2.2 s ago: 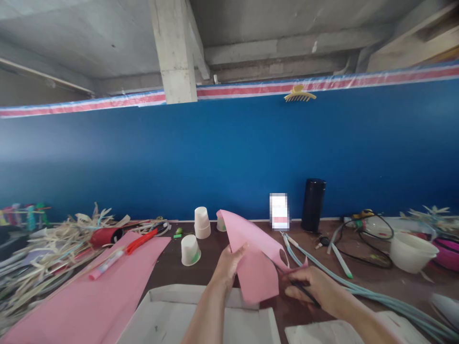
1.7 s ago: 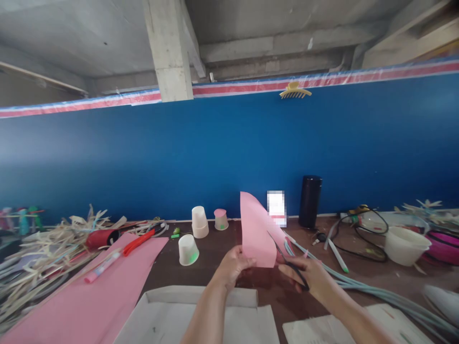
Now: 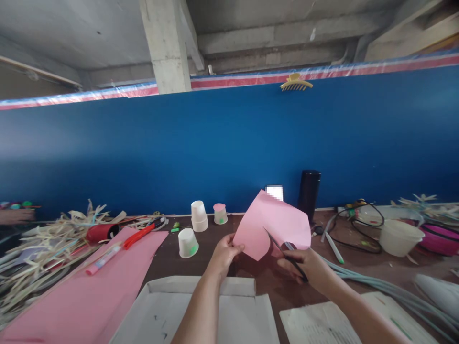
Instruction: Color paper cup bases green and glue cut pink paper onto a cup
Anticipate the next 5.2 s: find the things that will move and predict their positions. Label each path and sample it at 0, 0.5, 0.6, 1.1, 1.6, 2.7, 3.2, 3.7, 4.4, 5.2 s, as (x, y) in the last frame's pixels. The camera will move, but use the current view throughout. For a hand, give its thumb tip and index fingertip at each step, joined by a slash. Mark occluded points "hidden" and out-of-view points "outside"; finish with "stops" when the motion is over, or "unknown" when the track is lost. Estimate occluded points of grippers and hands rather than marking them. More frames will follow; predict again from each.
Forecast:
left hand: (246, 244)/(241, 234) (248, 236)/(248, 239) (251, 237)/(250, 239) (258, 243)/(255, 241) (256, 242)/(254, 241) (258, 243)/(256, 242) (258, 243)/(257, 242) (257, 242)/(256, 243) (255, 242)/(253, 244) (255, 243)/(253, 247)
right hand: (277, 260)/(280, 266) (274, 256)/(275, 259) (271, 258)/(272, 260) (270, 263)/(270, 260) (271, 262)/(271, 260) (272, 262)/(275, 269) (270, 263)/(278, 271) (268, 262)/(281, 273) (270, 262)/(275, 262) (272, 260)/(270, 249)

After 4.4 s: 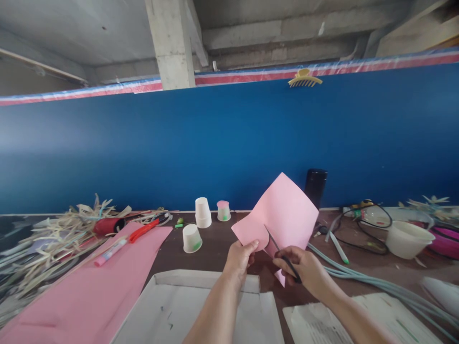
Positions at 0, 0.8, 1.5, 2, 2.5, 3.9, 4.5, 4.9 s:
small pink paper sheet: (280, 214) (283, 220) (289, 221) (292, 220) (299, 228) (288, 229) (292, 230) (294, 230)
right hand: (274, 260)/(279, 259) (276, 258)/(274, 247) (276, 260)/(279, 268) (275, 259)/(278, 266) (277, 261)/(274, 262) (277, 257)/(273, 251) (277, 256)/(272, 251) (276, 258)/(273, 259)

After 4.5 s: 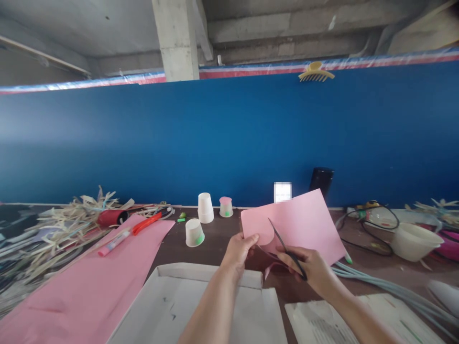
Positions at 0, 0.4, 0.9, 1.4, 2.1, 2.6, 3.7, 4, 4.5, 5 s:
small pink paper sheet: (297, 227) (299, 227) (292, 225) (290, 226) (293, 229) (297, 230) (305, 232) stops
left hand: (260, 234)/(256, 239) (257, 232)/(253, 238) (257, 230)/(256, 232) (261, 231)/(263, 233) (262, 232)/(264, 235) (261, 232)/(260, 237) (259, 230)/(257, 230) (260, 230)/(257, 230) (259, 229)/(258, 229) (264, 233)/(264, 238)
right hand: (280, 253)/(275, 248) (279, 255)/(276, 256) (277, 257)/(273, 251) (274, 257)/(269, 253) (278, 259)/(271, 250) (277, 257)/(272, 252) (277, 256)/(281, 268) (278, 257)/(281, 267) (278, 258)/(284, 269) (280, 257)/(278, 260)

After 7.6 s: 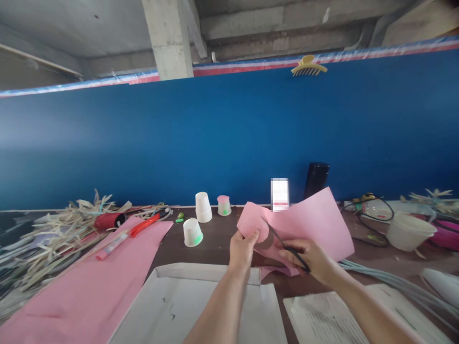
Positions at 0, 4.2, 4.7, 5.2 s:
small pink paper sheet: (305, 227) (293, 238) stops

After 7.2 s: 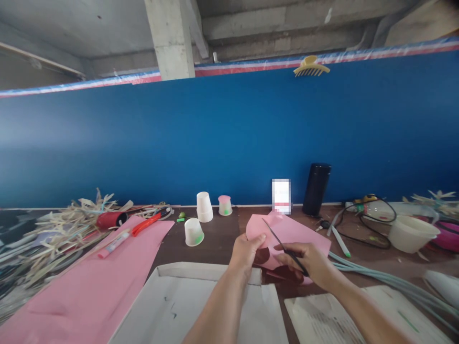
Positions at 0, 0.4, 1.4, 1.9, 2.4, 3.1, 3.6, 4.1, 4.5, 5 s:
right hand: (278, 254)/(275, 247) (279, 254)/(276, 248) (277, 256)/(274, 252) (275, 254)/(273, 251) (276, 254)/(280, 261) (277, 253)/(275, 250) stops

